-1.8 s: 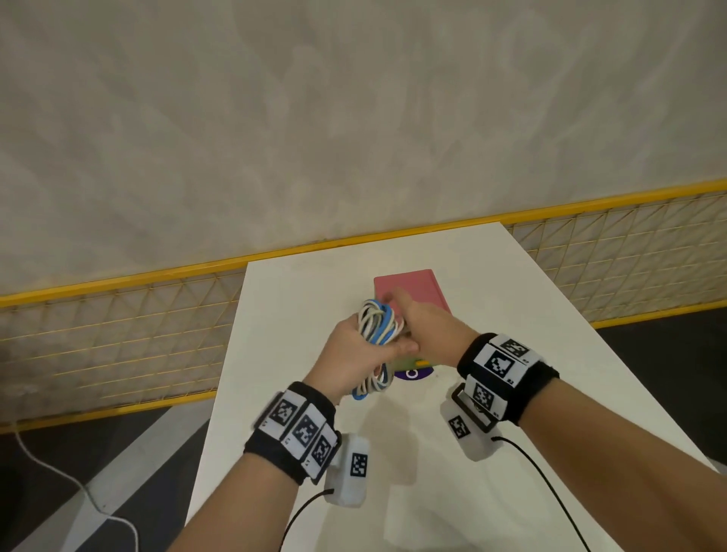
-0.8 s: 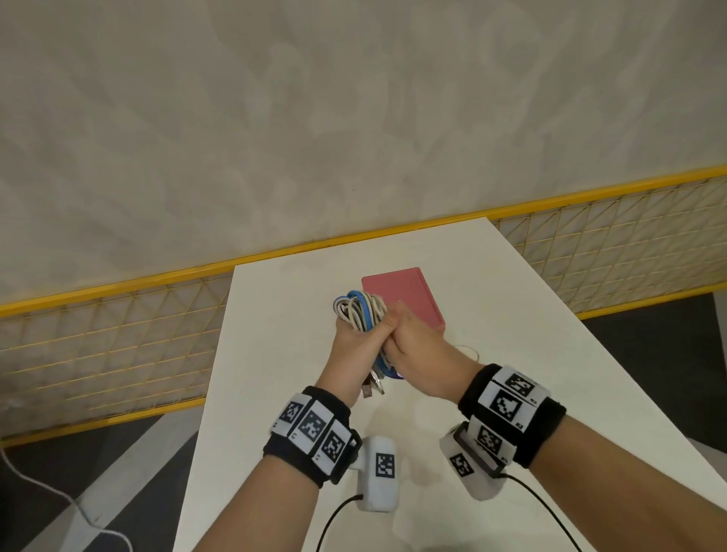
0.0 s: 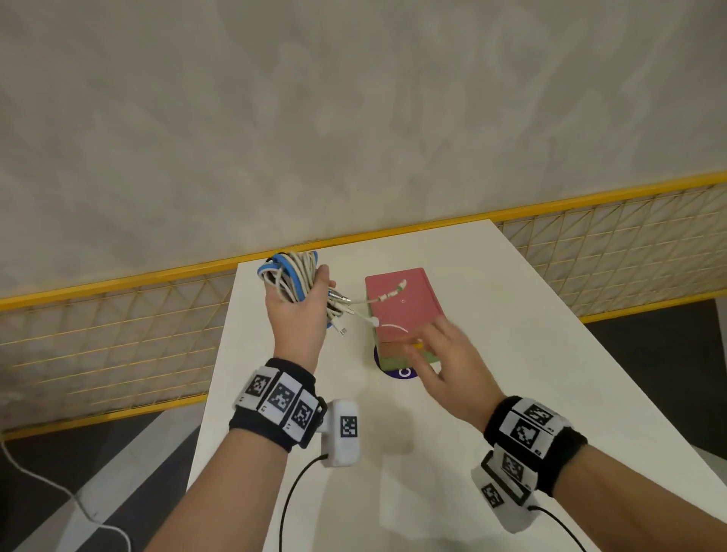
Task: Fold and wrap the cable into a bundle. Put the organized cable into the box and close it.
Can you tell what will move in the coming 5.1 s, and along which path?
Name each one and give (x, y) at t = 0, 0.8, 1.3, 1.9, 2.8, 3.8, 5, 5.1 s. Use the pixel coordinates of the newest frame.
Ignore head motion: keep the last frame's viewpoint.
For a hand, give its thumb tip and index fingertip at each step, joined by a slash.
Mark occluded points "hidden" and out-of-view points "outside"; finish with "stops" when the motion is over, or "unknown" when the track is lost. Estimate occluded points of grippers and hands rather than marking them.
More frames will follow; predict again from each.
bundle of white, blue and black cables: (295, 285) (375, 340) (364, 340) (370, 345) (395, 331) (392, 343) (433, 358) (429, 360)
green drawer with yellow handle: (398, 360) (398, 360) (398, 360) (414, 352) (425, 346) (427, 383) (426, 375) (426, 375)
left hand: (324, 264)/(306, 263) (410, 338)/(388, 314) (393, 343)/(383, 327) (397, 348)/(383, 329) (404, 352)/(391, 337) (408, 357)/(399, 337) (437, 381)/(413, 364) (439, 389)/(409, 360)
right hand: (406, 347)/(404, 349) (419, 285)/(366, 305) (424, 313)/(416, 278) (393, 318)/(387, 341) (422, 354)/(441, 346) (460, 392)/(447, 362) (455, 395)/(424, 351) (448, 395)/(423, 353)

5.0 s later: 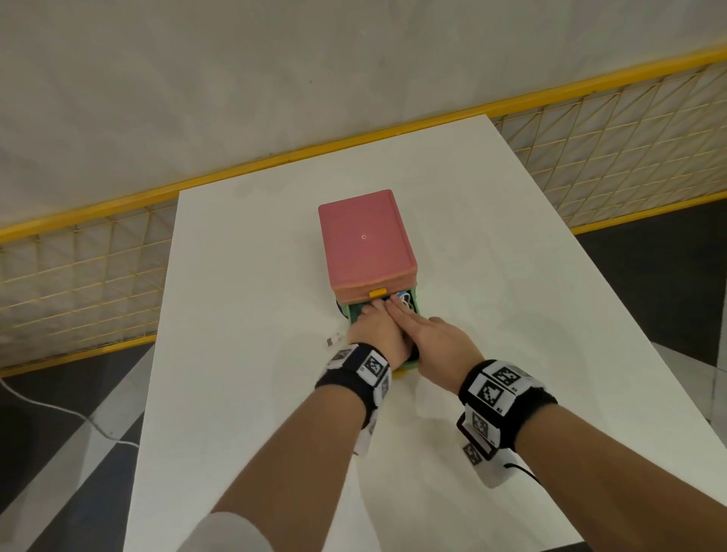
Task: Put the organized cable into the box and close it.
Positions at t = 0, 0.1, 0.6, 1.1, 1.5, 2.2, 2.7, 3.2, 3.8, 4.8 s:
bundle of white, blue and black cables: (400, 304) (396, 306) (386, 308) (388, 312) (390, 318) (384, 312) (379, 312) (383, 315) (384, 308) (382, 304)
green drawer with yellow handle: (382, 332) (382, 332) (382, 332) (382, 332) (382, 332) (382, 332) (382, 332) (385, 334) (386, 329) (389, 312)
left hand: (404, 329)/(379, 309) (406, 338)/(374, 306) (399, 336)/(361, 307) (408, 337)/(371, 296) (382, 336)/(375, 303) (380, 329)/(379, 320) (391, 343)/(401, 334) (376, 308)/(359, 264) (368, 331)/(361, 267) (361, 316)/(362, 265)
right hand: (422, 347)/(387, 298) (415, 346)/(388, 299) (406, 350)/(393, 296) (432, 348)/(391, 307) (437, 348)/(399, 303) (409, 346)/(391, 318) (417, 354)/(402, 322) (420, 355)/(412, 327) (407, 335)/(381, 309) (407, 350)/(380, 326)

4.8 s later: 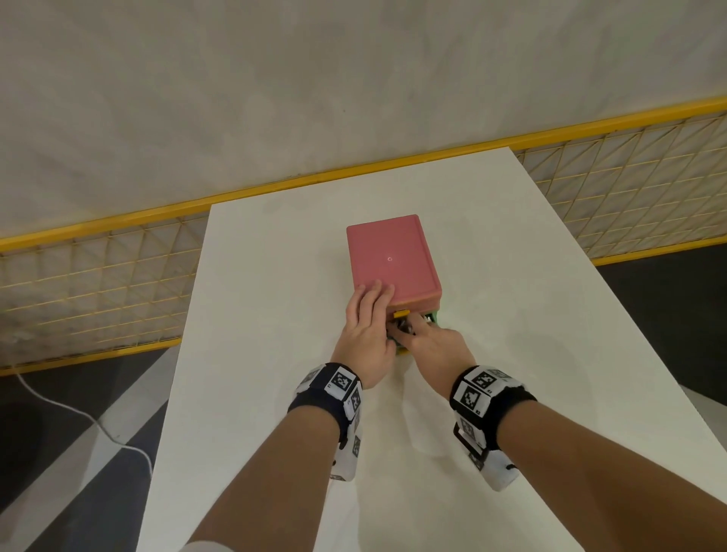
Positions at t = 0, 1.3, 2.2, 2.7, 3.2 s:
bundle of white, blue and black cables: (404, 326) (408, 325) (419, 321) stops
right hand: (427, 373)/(401, 347) (427, 338)/(419, 328) (405, 342)/(436, 281) (407, 332)/(446, 276) (410, 339)/(427, 288)

